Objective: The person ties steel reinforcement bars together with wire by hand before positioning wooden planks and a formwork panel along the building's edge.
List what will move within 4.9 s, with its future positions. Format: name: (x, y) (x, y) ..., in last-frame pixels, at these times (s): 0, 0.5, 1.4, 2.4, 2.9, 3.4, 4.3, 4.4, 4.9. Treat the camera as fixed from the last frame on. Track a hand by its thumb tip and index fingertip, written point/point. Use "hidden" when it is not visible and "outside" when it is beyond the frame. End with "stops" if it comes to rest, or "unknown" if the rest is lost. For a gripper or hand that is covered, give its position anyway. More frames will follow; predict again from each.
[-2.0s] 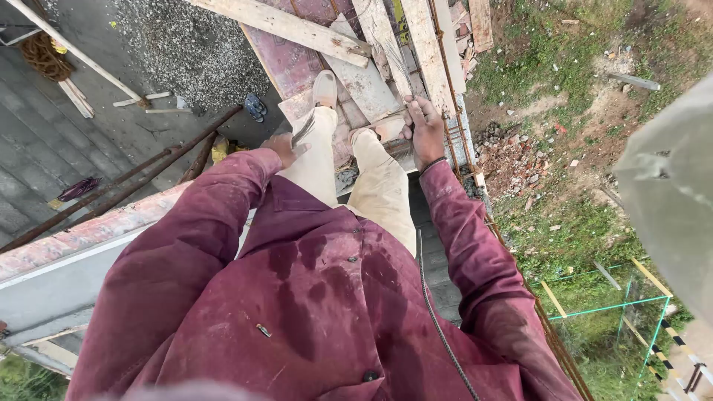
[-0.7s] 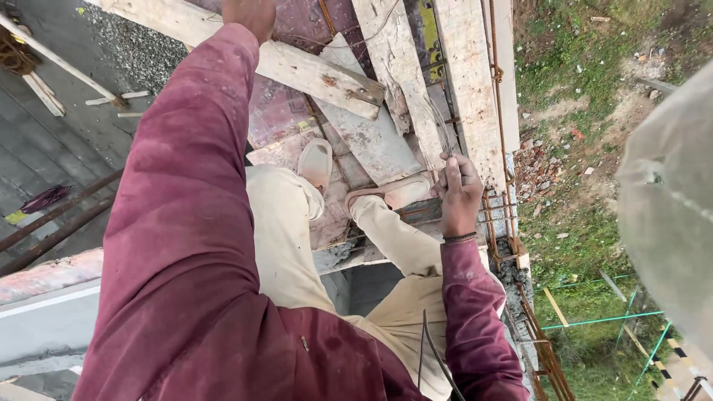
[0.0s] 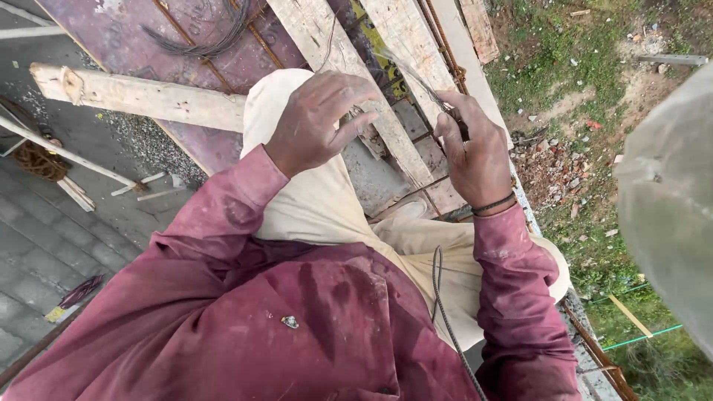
thin bunch of tie wires: (437, 98) (419, 133) (380, 135) (359, 122) (359, 143) (369, 164) (362, 144) (361, 142) (377, 75)
left hand: (376, 119)/(377, 96) (377, 136)/(374, 124) (352, 145)/(351, 135) (329, 123)/(343, 126) (339, 155)/(363, 131) (346, 178)/(353, 168) (336, 169)/(338, 140) (337, 164)/(336, 140) (341, 177)/(324, 177)
right hand: (442, 120)/(444, 99) (427, 155)/(434, 134) (392, 140)/(395, 129) (393, 133)/(399, 127) (381, 145)/(385, 119) (379, 170)/(381, 157) (392, 152)/(389, 133) (393, 148)/(389, 130) (417, 112)/(408, 98)

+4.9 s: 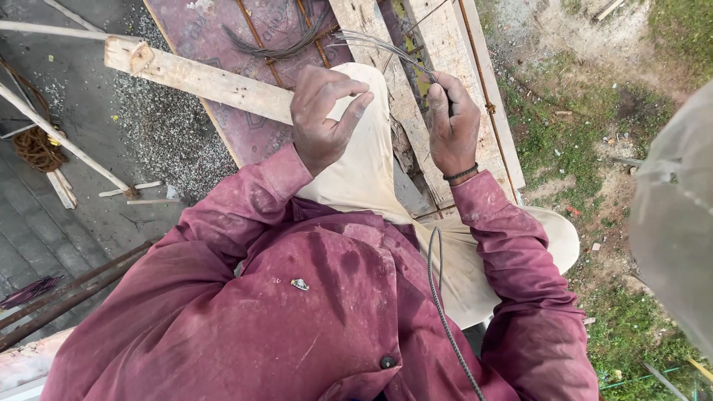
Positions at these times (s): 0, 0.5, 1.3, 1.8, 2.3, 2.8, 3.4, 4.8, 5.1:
thin bunch of tie wires: (403, 56) (405, 66) (411, 71) (418, 70) (402, 93) (408, 104) (405, 72) (372, 49) (394, 57)
left hand: (372, 98)/(359, 92) (402, 75)/(410, 75) (416, 85)/(419, 88) (422, 83)/(417, 79) (405, 77)/(396, 77) (397, 108)/(398, 94) (396, 90)/(409, 105) (379, 66)/(385, 78) (396, 75)/(400, 81)
right hand: (430, 88)/(424, 81) (433, 92)/(428, 78) (429, 91)/(427, 85) (433, 86)/(431, 83) (404, 105)/(413, 90) (404, 112)/(414, 97) (425, 93)/(447, 80) (389, 122)/(386, 108) (387, 134)/(386, 113)

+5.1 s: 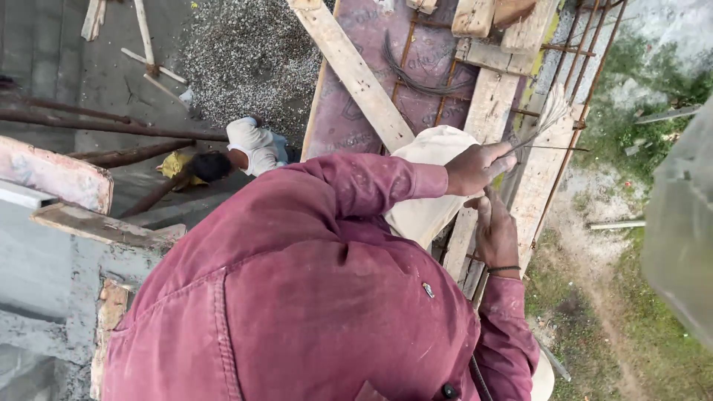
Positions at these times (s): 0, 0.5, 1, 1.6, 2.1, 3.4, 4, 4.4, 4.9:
thin bunch of tie wires: (520, 145) (489, 144) (489, 158) (467, 153) (440, 144) (449, 129) (449, 131) (443, 126) (430, 145)
single strand of tie wire: hidden hidden hidden hidden hidden hidden hidden (483, 138) (471, 155)
left hand: (514, 159)/(507, 164) (508, 155)/(509, 170) (504, 177)/(515, 167) (469, 179)/(467, 172) (452, 159)/(453, 163) (442, 135)/(448, 148) (444, 137)/(448, 149) (441, 136)/(445, 147) (445, 153)/(446, 163)
right hand: (476, 198)/(483, 181) (487, 200)/(486, 200) (518, 193)/(503, 187) (488, 153)/(476, 153) (472, 143)/(466, 140) (458, 135)/(454, 137) (458, 137)/(455, 140) (456, 142)/(454, 144) (462, 156)/(461, 159)

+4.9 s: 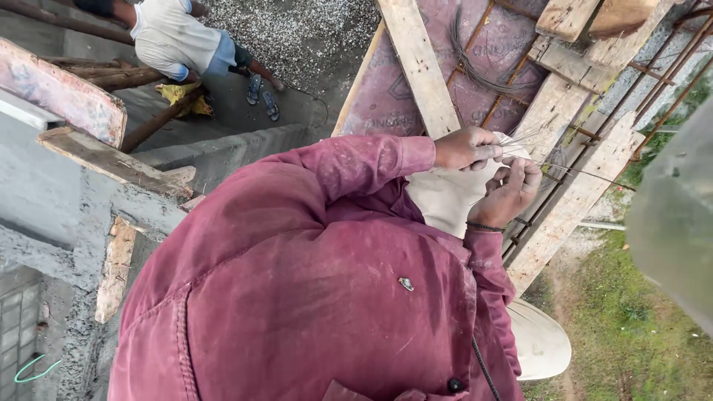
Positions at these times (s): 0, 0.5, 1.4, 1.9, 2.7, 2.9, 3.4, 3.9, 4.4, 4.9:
thin bunch of tie wires: (499, 145) (523, 143) (459, 90) (565, 135) stops
single strand of tie wire: (533, 163) (550, 173) (572, 199) (591, 197) (615, 209) (618, 208) (620, 206) (632, 214) (656, 241) (643, 278)
left hand: (498, 152)/(495, 162) (504, 145)/(495, 151) (457, 119)/(458, 117) (591, 184)/(593, 187) (640, 203)/(640, 207) (638, 203)/(632, 204) (619, 207)/(619, 201) (629, 211)/(624, 207) (680, 259)/(661, 243) (653, 260)/(633, 249)
right hand: (522, 162)/(519, 164) (579, 181)/(573, 180) (571, 207)/(566, 199) (584, 207)/(576, 201) (601, 215)/(576, 205) (598, 215)/(599, 203) (619, 216)/(629, 202) (627, 232)/(631, 213) (652, 242)/(667, 225) (631, 309)/(649, 298)

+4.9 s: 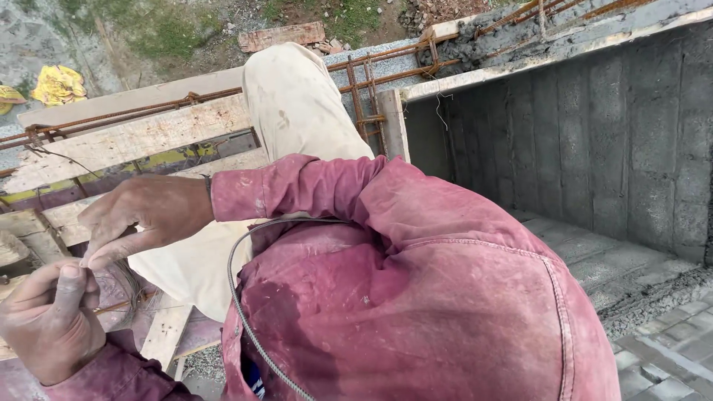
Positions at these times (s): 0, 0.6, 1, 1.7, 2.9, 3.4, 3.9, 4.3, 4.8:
thin bunch of tie wires: outside outside outside outside outside outside outside outside (94, 332)
single strand of tie wire: (87, 267) (109, 247) (107, 242) (139, 265) (167, 237) (184, 178) hidden hidden hidden
left hand: (71, 263)/(86, 265) (97, 253)/(98, 250) (99, 250)/(96, 247) (140, 269)/(144, 261) (167, 247)/(163, 249) (176, 190)/(177, 196) (122, 293)/(112, 296) (166, 275)/(151, 281) (211, 262)/(207, 254)
right hand: (110, 276)/(87, 273) (113, 248)/(115, 252) (116, 240)/(105, 240) (138, 260)/(128, 260) (175, 236)/(168, 236) (195, 182)/(193, 181) (253, 163)/(247, 154) (216, 176)/(215, 170) (188, 185)/(191, 178)

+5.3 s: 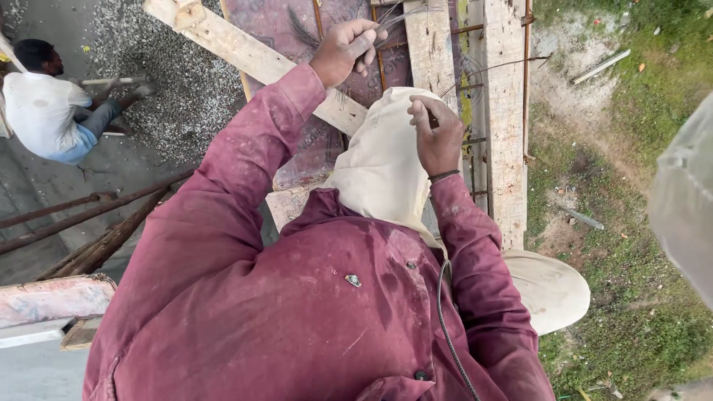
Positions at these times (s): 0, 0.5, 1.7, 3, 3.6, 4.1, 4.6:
thin bunch of tie wires: (379, 29) (378, 65) (337, 74) (352, 83) (338, 67) hidden hidden
single strand of tie wire: hidden hidden (403, 67) (402, 75) (486, 118) (485, 103) (526, 123)
left hand: (373, 33)/(380, 39) (378, 75)/(387, 67) (384, 69)/(389, 72) (378, 56)/(388, 65) (360, 82)/(364, 72) (477, 96)/(482, 92) (526, 117)/(525, 124)
right hand: (415, 102)/(415, 98) (388, 77)/(385, 74) (392, 82)/(389, 81) (403, 76)/(397, 74) (492, 118)/(488, 121) (484, 114)/(475, 118) (509, 137)/(503, 133)

